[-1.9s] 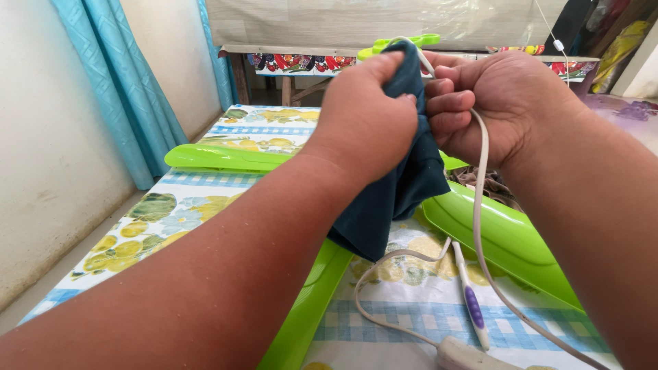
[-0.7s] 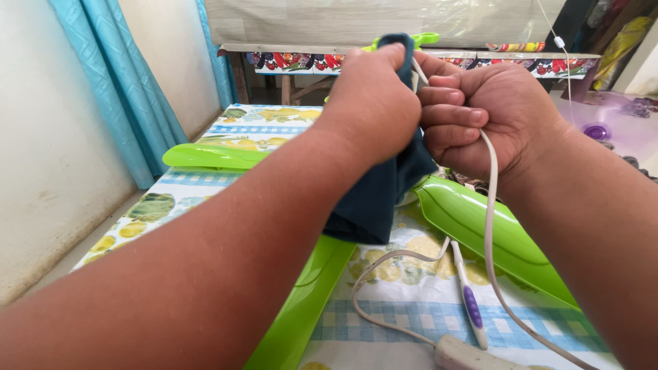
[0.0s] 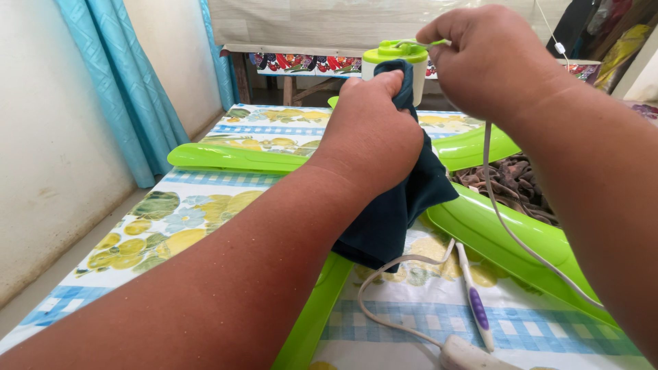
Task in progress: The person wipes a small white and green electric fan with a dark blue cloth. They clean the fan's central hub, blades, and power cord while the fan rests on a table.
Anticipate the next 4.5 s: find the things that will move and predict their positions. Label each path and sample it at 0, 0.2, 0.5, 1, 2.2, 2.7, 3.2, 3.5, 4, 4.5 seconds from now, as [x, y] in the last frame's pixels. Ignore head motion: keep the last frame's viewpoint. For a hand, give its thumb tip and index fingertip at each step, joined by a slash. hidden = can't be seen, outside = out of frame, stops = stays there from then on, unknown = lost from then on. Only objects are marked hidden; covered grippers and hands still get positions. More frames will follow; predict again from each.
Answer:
dark blue cloth: [401, 195] [396, 187] [380, 161] [375, 153] [337, 168] [358, 173] [373, 204] [368, 182] [369, 191] [367, 187]
white power cord: [491, 200] [478, 197] [487, 198] [471, 201] [433, 199] [469, 205] [454, 207] [449, 206] [455, 208] [456, 208]
left hand: [400, 111]/[400, 74] [393, 104]/[390, 67] [385, 86]/[392, 46] [386, 90]/[399, 64] [343, 88]/[353, 50] [379, 104]/[404, 62] [383, 136]/[403, 94] [389, 114]/[399, 67] [393, 123]/[397, 84] [388, 124]/[395, 79]
right hand: [433, 51]/[423, 35] [431, 39]/[421, 43] [434, 52]/[423, 56] [427, 53]/[428, 58] [417, 85]/[400, 87] [410, 90]/[399, 83] [401, 102]/[389, 92] [396, 107]/[379, 83] [396, 110]/[377, 86] [399, 115]/[380, 79]

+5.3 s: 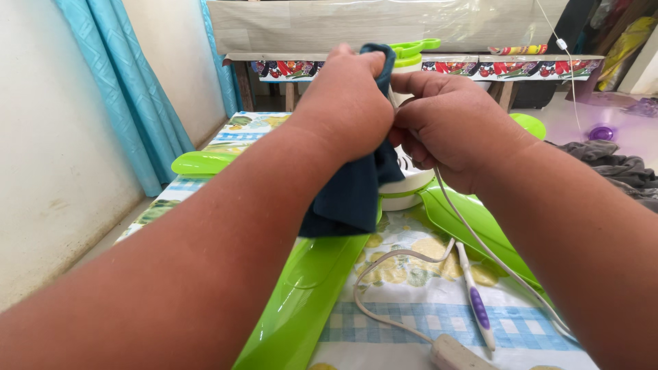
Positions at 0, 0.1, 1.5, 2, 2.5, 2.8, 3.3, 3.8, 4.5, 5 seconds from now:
dark blue cloth: [358, 173] [351, 166] [386, 217] [384, 230] [370, 188] [369, 197] [399, 184] [403, 187] [418, 171] [416, 179]
white power cord: [452, 206] [453, 205] [469, 224] [474, 226] [457, 216] [447, 208] [462, 195] [434, 202] [397, 219] [395, 221]
left hand: [374, 108]/[384, 79] [371, 104]/[379, 73] [400, 143]/[404, 102] [395, 153]/[402, 121] [356, 114]/[377, 84] [369, 104]/[386, 112] [406, 78]/[422, 89] [390, 92]/[390, 86] [384, 110]/[396, 70] [388, 118]/[408, 75]
right hand: [392, 118]/[373, 85] [393, 118]/[375, 87] [405, 120]/[388, 105] [402, 125]/[387, 113] [423, 102]/[398, 88] [424, 100]/[399, 91] [428, 93]/[422, 96] [427, 95]/[411, 95] [394, 76]/[395, 73] [385, 87]/[390, 84]

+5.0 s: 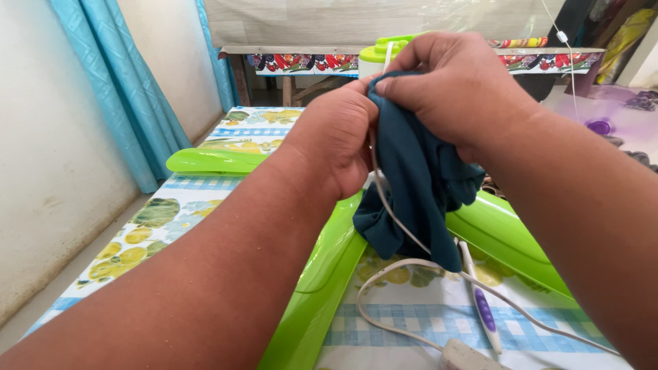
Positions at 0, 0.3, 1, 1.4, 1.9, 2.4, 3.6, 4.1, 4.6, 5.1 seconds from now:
dark blue cloth: [416, 175] [421, 155] [421, 152] [421, 157] [421, 162] [419, 163] [439, 199] [447, 160] [432, 186] [433, 172]
white power cord: [395, 218] [403, 210] [401, 210] [403, 211] [401, 210] [397, 207] [430, 220] [407, 213] [399, 214] [404, 217]
left hand: [388, 113]/[409, 69] [389, 109]/[406, 73] [394, 109]/[404, 69] [397, 115]/[408, 66] [395, 123]/[401, 66] [392, 118]/[394, 67] [422, 107]/[421, 90] [398, 116]/[395, 86] [397, 115]/[404, 86] [397, 121]/[404, 84]
right hand: [386, 82]/[391, 79] [388, 60]/[398, 58] [389, 49]/[400, 48] [391, 57]/[400, 56] [396, 54]/[403, 62] [400, 63]/[407, 68] [442, 98]/[429, 101] [450, 54]/[446, 55] [387, 97]/[383, 87] [392, 93]/[392, 84]

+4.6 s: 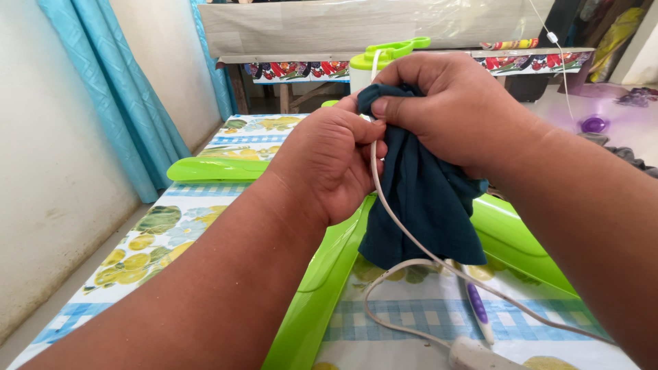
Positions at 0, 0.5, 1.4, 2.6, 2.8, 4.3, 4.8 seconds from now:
dark blue cloth: [424, 187] [425, 174] [428, 159] [425, 166] [426, 167] [441, 176] [441, 180]
white power cord: [393, 216] [398, 218] [402, 214] [400, 213] [405, 214] [410, 229] [408, 231]
left hand: [387, 121]/[393, 93] [387, 126]/[393, 91] [395, 123]/[387, 94] [392, 122]/[390, 87] [395, 124]/[398, 89] [405, 157]/[404, 128] [408, 163]/[402, 134]
right hand: [377, 104]/[373, 94] [382, 100]/[382, 91] [387, 85]/[389, 69] [385, 94]/[380, 80] [385, 97]/[382, 80] [394, 107]/[389, 90] [390, 126]/[385, 105]

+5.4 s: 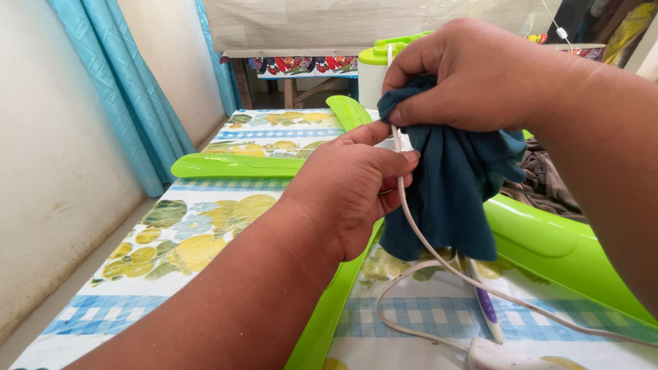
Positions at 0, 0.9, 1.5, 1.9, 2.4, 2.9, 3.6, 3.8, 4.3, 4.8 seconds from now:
dark blue cloth: [448, 173] [447, 163] [453, 180] [463, 185] [443, 170] [442, 180] [438, 166] [425, 157] [415, 172] [423, 183]
white power cord: [413, 226] [416, 225] [414, 228] [420, 229] [416, 221] [410, 226] [432, 204] [398, 216] [398, 223] [407, 228]
left hand: [417, 155]/[407, 123] [416, 154]/[406, 123] [419, 155]/[413, 132] [419, 153]/[417, 124] [402, 122]/[408, 105] [406, 130]/[410, 114] [377, 125]/[374, 119] [377, 124]/[377, 115] [380, 126]/[378, 104] [377, 130]/[382, 113]
right hand: [400, 118]/[397, 99] [403, 106]/[398, 83] [404, 129]/[395, 116] [411, 128]/[404, 119] [405, 83]/[403, 80] [398, 105]/[398, 101] [444, 56]/[446, 64] [417, 53]/[421, 56] [369, 76]/[376, 81] [375, 98]/[376, 101]

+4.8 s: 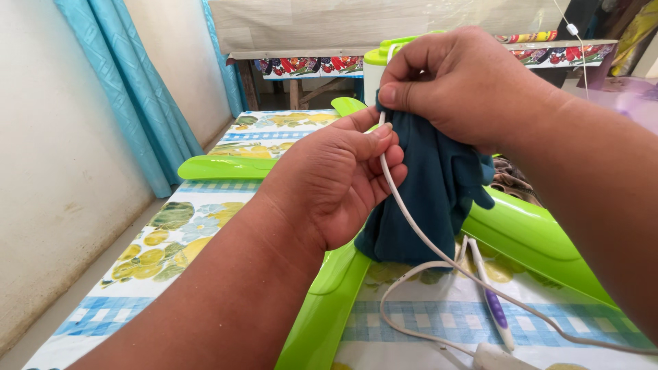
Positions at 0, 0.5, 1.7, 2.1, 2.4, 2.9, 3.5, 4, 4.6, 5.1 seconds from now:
dark blue cloth: [432, 183] [432, 186] [419, 212] [413, 220] [366, 170] [409, 161] [426, 201] [461, 185] [462, 191] [412, 172]
white power cord: [415, 228] [420, 229] [464, 212] [470, 213] [501, 211] [509, 226] [519, 245] [541, 258] [572, 261] [588, 263]
left hand: [385, 130]/[390, 112] [385, 129]/[390, 111] [411, 136]/[402, 120] [415, 148]/[418, 164] [329, 77]/[342, 91] [414, 72]/[402, 78] [437, 126]/[421, 127] [472, 177]/[472, 143] [467, 164]/[473, 145] [427, 114]/[445, 82]
right hand: [383, 98]/[384, 100] [388, 101]/[386, 104] [422, 99]/[416, 108] [420, 102]/[401, 117] [446, 130]/[421, 125] [433, 134]/[406, 126] [460, 172]/[438, 174] [485, 172]/[472, 166] [511, 156]/[499, 160] [524, 159]/[470, 131]

